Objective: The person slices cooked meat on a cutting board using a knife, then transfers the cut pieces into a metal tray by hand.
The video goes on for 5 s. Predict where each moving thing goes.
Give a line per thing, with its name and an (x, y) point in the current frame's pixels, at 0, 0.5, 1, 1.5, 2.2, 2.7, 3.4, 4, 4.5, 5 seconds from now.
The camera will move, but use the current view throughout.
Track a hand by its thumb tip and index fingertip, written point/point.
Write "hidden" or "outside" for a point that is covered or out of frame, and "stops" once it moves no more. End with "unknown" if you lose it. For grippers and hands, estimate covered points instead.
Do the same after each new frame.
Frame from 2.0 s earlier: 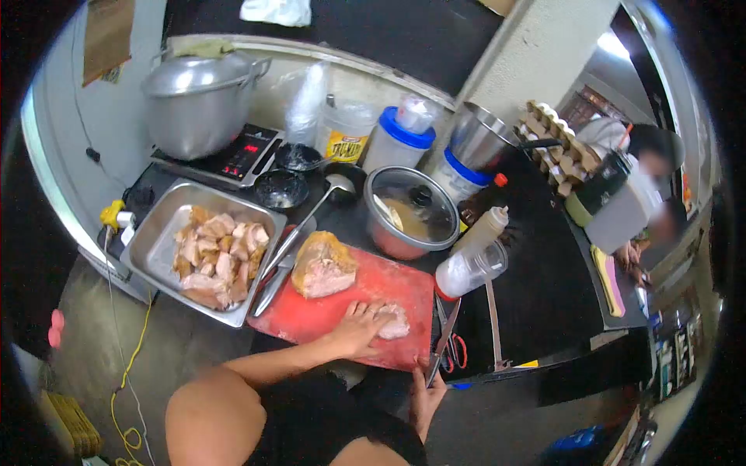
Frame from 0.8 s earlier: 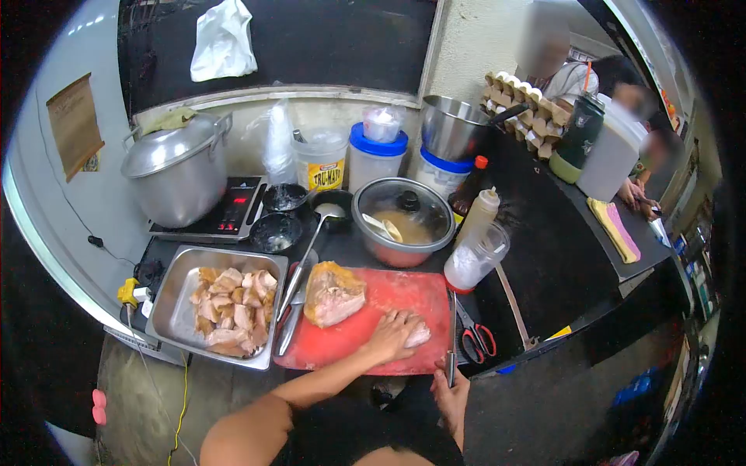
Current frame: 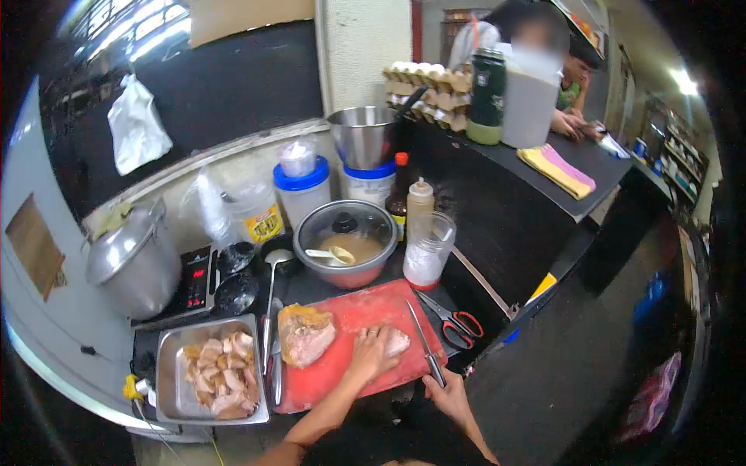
steel kitchen knife: (427, 346) (425, 352) (415, 365) (413, 362) (401, 364) (398, 365) stops
small pale piece of cooked meat: (395, 343) (392, 346) (394, 345) (393, 345) (384, 343) stops
left hand: (396, 359)/(390, 326) (393, 365)/(386, 333) (389, 364)/(382, 342) (387, 365)/(381, 343) (377, 366)/(368, 342) (379, 365)/(370, 343) (375, 364)/(367, 344) stops
right hand: (424, 378)/(426, 381) (423, 379)/(423, 379) (419, 390)/(418, 385) (422, 387)/(418, 375) (421, 389)/(415, 364) (420, 395)/(413, 368) (418, 396)/(410, 371) (420, 398)/(416, 378) stops

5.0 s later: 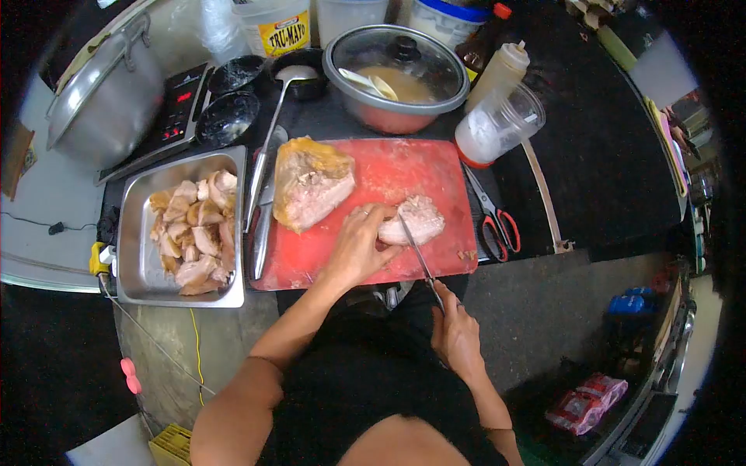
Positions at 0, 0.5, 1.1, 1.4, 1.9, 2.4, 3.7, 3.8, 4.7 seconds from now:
steel kitchen knife: (422, 263) (421, 262) (423, 260) (413, 243) (418, 260) (444, 255) (448, 276) (469, 284) (445, 268)
left hand: (395, 248)/(392, 213) (403, 249)/(395, 222) (401, 247)/(395, 222) (399, 246)/(394, 222) (388, 234)/(383, 208) (419, 247)/(415, 215) (399, 238)/(399, 197) (387, 232)/(395, 198) (402, 245)/(411, 199)
right hand: (438, 311)/(440, 284) (436, 312)/(437, 285) (439, 310)/(439, 283) (426, 286)/(427, 259) (443, 320)/(443, 293) (462, 301)/(463, 276) (472, 322)/(474, 296) (482, 323)/(484, 299) (456, 295)/(453, 278)

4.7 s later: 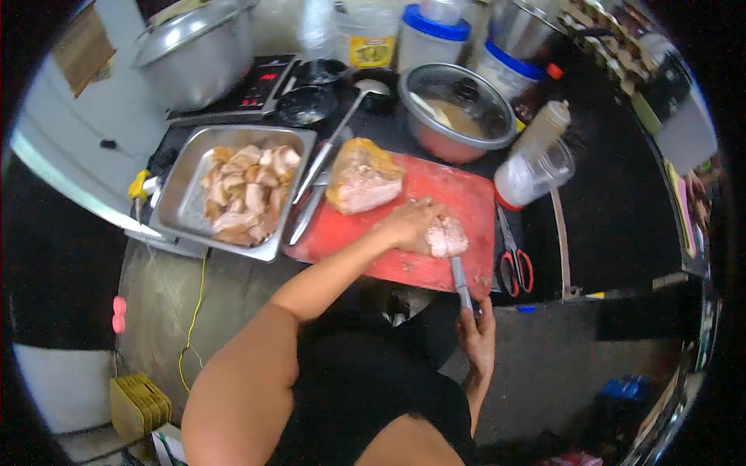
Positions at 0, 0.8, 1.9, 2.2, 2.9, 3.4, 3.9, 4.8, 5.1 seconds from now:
steel kitchen knife: (460, 284) (457, 280) (481, 286) (489, 280) (497, 283) (494, 282) (482, 272) (429, 252) (428, 247)
cut slices of cooked meat: (436, 238) (435, 239) (437, 254) (403, 205) hidden hidden hidden hidden hidden
large meat chunk with golden skin: (364, 177) (364, 177) (364, 177) (364, 177) (364, 177) (364, 177) (364, 177) (371, 182) (385, 194)
left hand: (428, 255)/(445, 217) (428, 255)/(442, 224) (435, 262)/(438, 250) (395, 221)/(399, 203) (456, 261)/(471, 238) (452, 254)/(458, 241) (320, 190)/(321, 176) (346, 170)/(367, 152) (374, 197)/(367, 171)
right hand: (464, 311)/(466, 295) (460, 302)/(463, 291) (485, 323)/(489, 304) (492, 318)/(499, 299) (497, 325)/(505, 306) (494, 323)/(500, 304) (484, 313)/(488, 295) (434, 285)/(440, 259) (433, 284)/(440, 259)

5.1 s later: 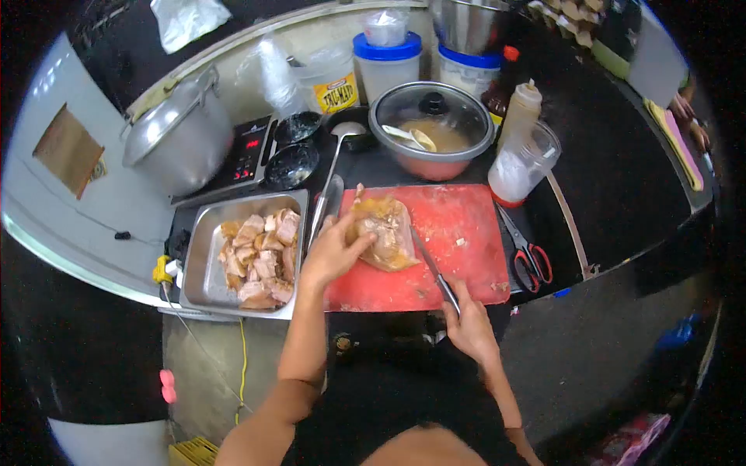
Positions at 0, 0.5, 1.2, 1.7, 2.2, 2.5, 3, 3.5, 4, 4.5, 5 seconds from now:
steel kitchen knife: (435, 271) (464, 286) hidden hidden hidden (445, 263) (437, 268) (440, 275) (442, 272) (437, 242) (439, 252)
large meat chunk with golden skin: (382, 233) (399, 237) (399, 239) (399, 239) (399, 239) (397, 236) (400, 239) (402, 245) stops
left hand: (372, 240)/(360, 216) (389, 249)/(395, 222) (355, 191)/(357, 180) (362, 207)/(367, 196) (372, 217)/(372, 204) (386, 227)/(377, 202) (402, 256)/(399, 205) (405, 250)/(392, 206) (404, 252)/(394, 208) (407, 254)/(397, 210) (410, 257)/(399, 212)
right hand: (448, 305)/(448, 280) (480, 317)/(478, 289) (271, 403)/(215, 387) (221, 430)/(180, 407) (404, 315)/(379, 262) (460, 303)/(457, 273) (446, 315)/(452, 283) (448, 319)/(454, 280) (446, 311)/(451, 277) (440, 288)/(445, 255) (446, 305)/(451, 273)

